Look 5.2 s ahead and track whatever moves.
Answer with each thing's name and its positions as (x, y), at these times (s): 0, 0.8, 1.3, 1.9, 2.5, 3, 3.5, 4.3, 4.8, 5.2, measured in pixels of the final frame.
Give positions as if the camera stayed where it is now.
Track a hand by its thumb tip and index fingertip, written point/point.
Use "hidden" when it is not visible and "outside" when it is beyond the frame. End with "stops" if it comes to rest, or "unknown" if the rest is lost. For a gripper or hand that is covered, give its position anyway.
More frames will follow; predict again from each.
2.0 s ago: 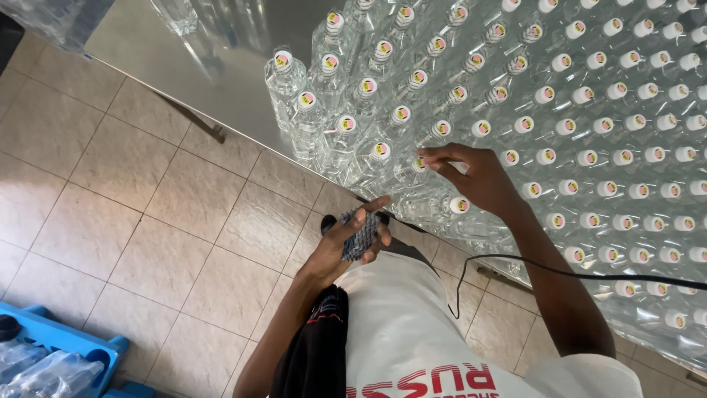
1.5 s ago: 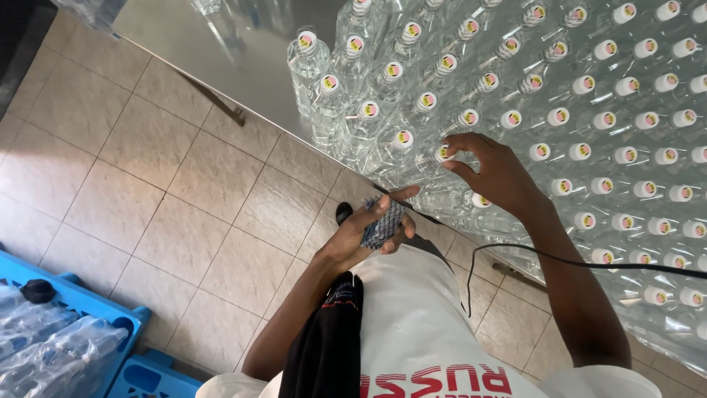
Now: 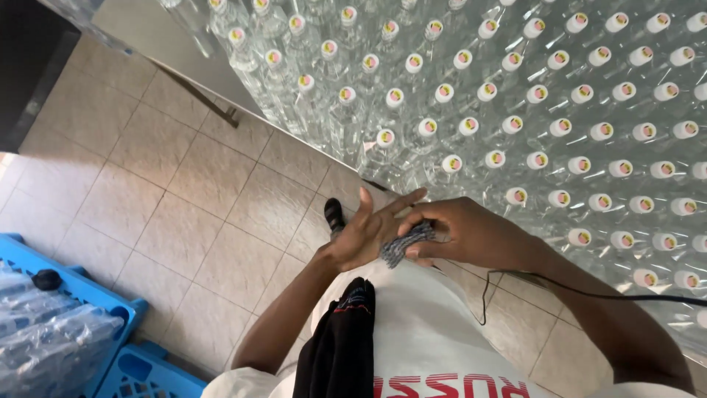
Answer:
stack of patterned plastic cap seals: (407, 242) (408, 270) (405, 253) (357, 185) (347, 151) (397, 135) (438, 135) (403, 147) (423, 135) (444, 135)
clear plastic cap seal: hidden hidden (406, 228) (416, 41) (419, 60) (423, 55) stops
clear plastic cap seal: hidden hidden hidden hidden hidden hidden (459, 85) outside stops
left hand: (356, 185)/(421, 187) (395, 249)/(419, 257) (401, 228)/(422, 227) (349, 156)/(384, 149) (343, 120)/(379, 122) (387, 102)/(425, 105) (438, 109)/(454, 135) (399, 120)/(423, 115) (421, 106)/(447, 106) (446, 105)/(465, 128)
right hand: (408, 253)/(404, 234) (415, 252)/(399, 227) (414, 237)/(406, 210) (427, 41)/(415, 31) (418, 70)/(421, 64) (424, 72)/(420, 40) (449, 114)/(447, 103) (511, 0)/outside (510, 9)/outside (449, 128)/(445, 110)

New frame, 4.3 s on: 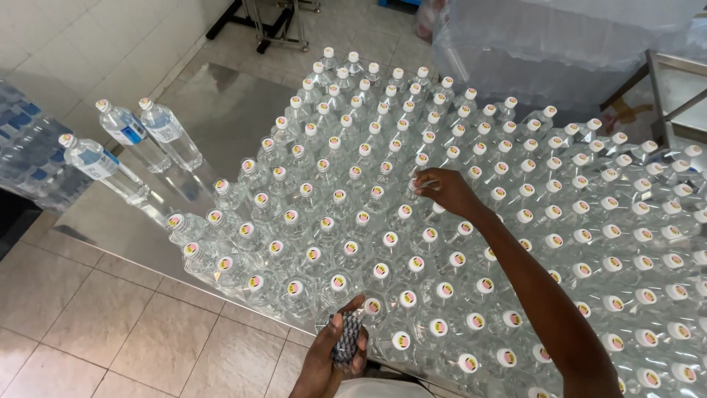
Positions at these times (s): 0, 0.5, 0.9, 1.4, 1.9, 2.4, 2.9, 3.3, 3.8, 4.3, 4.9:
stack of patterned plastic cap seals: (347, 337) (361, 330) (379, 331) (366, 333) (349, 336) (365, 332) (385, 336) (359, 341) (368, 339) stops
clear plastic cap seal: hidden hidden (376, 305) (426, 190) (446, 180) stops
clear plastic cap seal: hidden hidden hidden hidden hidden hidden (388, 308) (436, 189) (441, 210) stops
left hand: (338, 316)/(362, 298) (352, 308)/(379, 294) (373, 307)/(396, 320) (357, 310)/(382, 294) (340, 315)/(365, 298) (361, 313)/(382, 296) (386, 319)/(402, 325) (356, 320)/(376, 300) (365, 320)/(385, 302) stops
right hand: (415, 192)/(415, 183) (415, 198)/(414, 168) (382, 322)/(375, 305) (430, 192)/(430, 184) (446, 186)/(450, 182) (407, 263)/(403, 240) (394, 313)/(387, 300) (442, 190)/(433, 187) (438, 213)/(441, 211) (432, 228)/(432, 207) (391, 274)/(387, 265)

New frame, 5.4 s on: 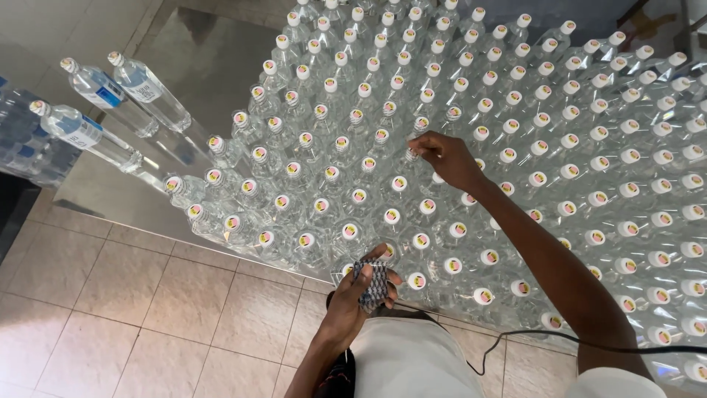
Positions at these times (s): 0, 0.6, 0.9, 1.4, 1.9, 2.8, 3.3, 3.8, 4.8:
stack of patterned plastic cap seals: (373, 284) (378, 282) (386, 282) (386, 285) (377, 287) (388, 297) (385, 295) (372, 295) (339, 284)
clear plastic cap seal: hidden hidden (388, 257) (414, 194) (401, 183) (400, 184) (400, 184) (400, 184) hidden
clear plastic cap seal: hidden hidden hidden hidden hidden (385, 273) (440, 173) (440, 174) hidden
left hand: (370, 267)/(388, 249) (376, 263)/(391, 246) (384, 263)/(403, 273) (385, 267)/(401, 251) (373, 270)/(390, 251) (390, 276)/(410, 270) (384, 279)/(401, 260) (370, 277)/(388, 257) (316, 272)/(343, 236)
right hand: (420, 151)/(411, 143) (415, 167)/(416, 148) (395, 277)/(380, 253) (420, 196)/(417, 188) (406, 192)/(404, 180) (391, 293)/(390, 270) (447, 176)/(443, 168) (441, 179)/(435, 167) (378, 288)/(373, 270)

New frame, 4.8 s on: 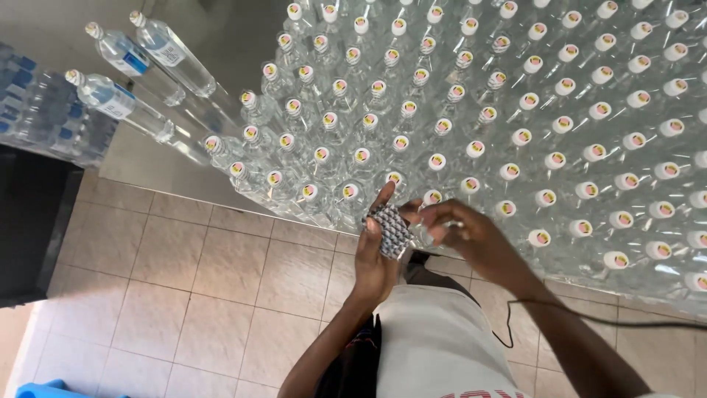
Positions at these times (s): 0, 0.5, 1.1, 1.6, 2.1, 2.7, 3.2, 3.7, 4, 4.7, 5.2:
stack of patterned plastic cap seals: (392, 231) (416, 263) (507, 292) (502, 306) (429, 305) (394, 283) (391, 278) (405, 266) (406, 264) (390, 273) (375, 282)
clear plastic cap seal: hidden hidden (508, 269) (499, 218) (405, 152) (386, 167) (394, 177) stops
left hand: (370, 220)/(391, 184) (355, 283)/(405, 209) (514, 283)/(510, 298) (503, 297)/(513, 262) (425, 298)/(438, 260) (388, 268)/(412, 249) (384, 261)/(409, 240) (398, 252)/(419, 231) (397, 253)/(421, 233) (382, 263)/(402, 241) (366, 272)/(382, 248)
right hand: (433, 233)/(424, 217) (419, 275)/(420, 264) (511, 288)/(497, 267) (507, 223)/(495, 212) (415, 153)/(396, 142) (391, 164)/(381, 160) (398, 168)/(388, 166) (400, 187)/(397, 175) (406, 216)/(394, 199) (398, 210)/(391, 202) (403, 228)/(401, 221)

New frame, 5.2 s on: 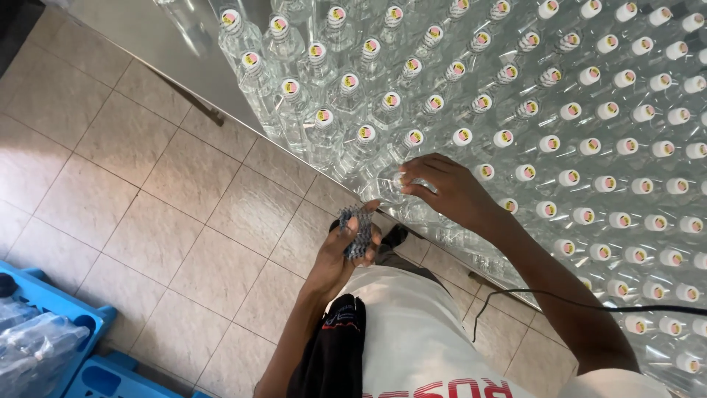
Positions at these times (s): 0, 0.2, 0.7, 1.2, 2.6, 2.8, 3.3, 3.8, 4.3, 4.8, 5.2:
stack of patterned plastic cap seals: (356, 232) (362, 230) (390, 243) (414, 243) (431, 238) (434, 242) (419, 245) (393, 237) (391, 237) (409, 241) (413, 243)
clear plastic cap seal: hidden hidden hidden hidden hidden (444, 216) (431, 209) (444, 169) stops
clear plastic cap seal: hidden hidden hidden hidden hidden hidden hidden hidden hidden (418, 222) (465, 199)
left hand: (351, 219)/(373, 203) (358, 217)/(380, 202) (388, 229)/(416, 232) (417, 226)/(441, 241) (434, 226)/(458, 233) (439, 231)/(460, 239) (422, 230)/(448, 243) (394, 225)/(418, 215) (394, 226)/(418, 217) (413, 229)/(439, 233) (419, 229)/(444, 229)
right hand: (403, 189)/(404, 181) (406, 189)/(397, 164) (402, 237)/(392, 212) (440, 223)/(434, 199) (442, 245)/(446, 217) (446, 238)/(451, 221) (447, 222)/(444, 203) (454, 166)/(437, 157) (445, 182)/(448, 177) (419, 244)/(423, 216) (468, 204)/(473, 185)

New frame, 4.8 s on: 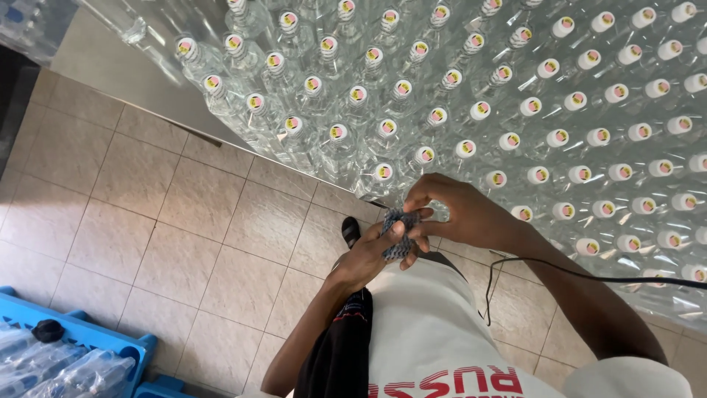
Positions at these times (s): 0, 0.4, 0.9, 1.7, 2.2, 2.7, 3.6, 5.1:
stack of patterned plastic cap seals: (399, 234) (405, 235) (401, 236) (389, 246) (394, 255) (393, 250) (400, 234) (410, 246)
clear plastic cap seal: (407, 213) (450, 182) (468, 149) stops
clear plastic cap seal: hidden hidden hidden hidden (399, 240) (488, 105) (482, 110) (483, 111)
left hand: (400, 222)/(429, 221) (407, 221)/(435, 216) (402, 222)/(430, 218) (386, 230)/(417, 222) (397, 242)/(426, 250) (397, 240)/(424, 231) (398, 219)/(424, 210) (413, 235)/(440, 249)
right hand: (409, 235)/(408, 208) (453, 187)/(454, 168) (478, 148)/(469, 137) (461, 171)/(454, 144) (403, 254)/(404, 237) (496, 103)/(493, 91) (485, 124)/(489, 112) (428, 240)/(430, 218)

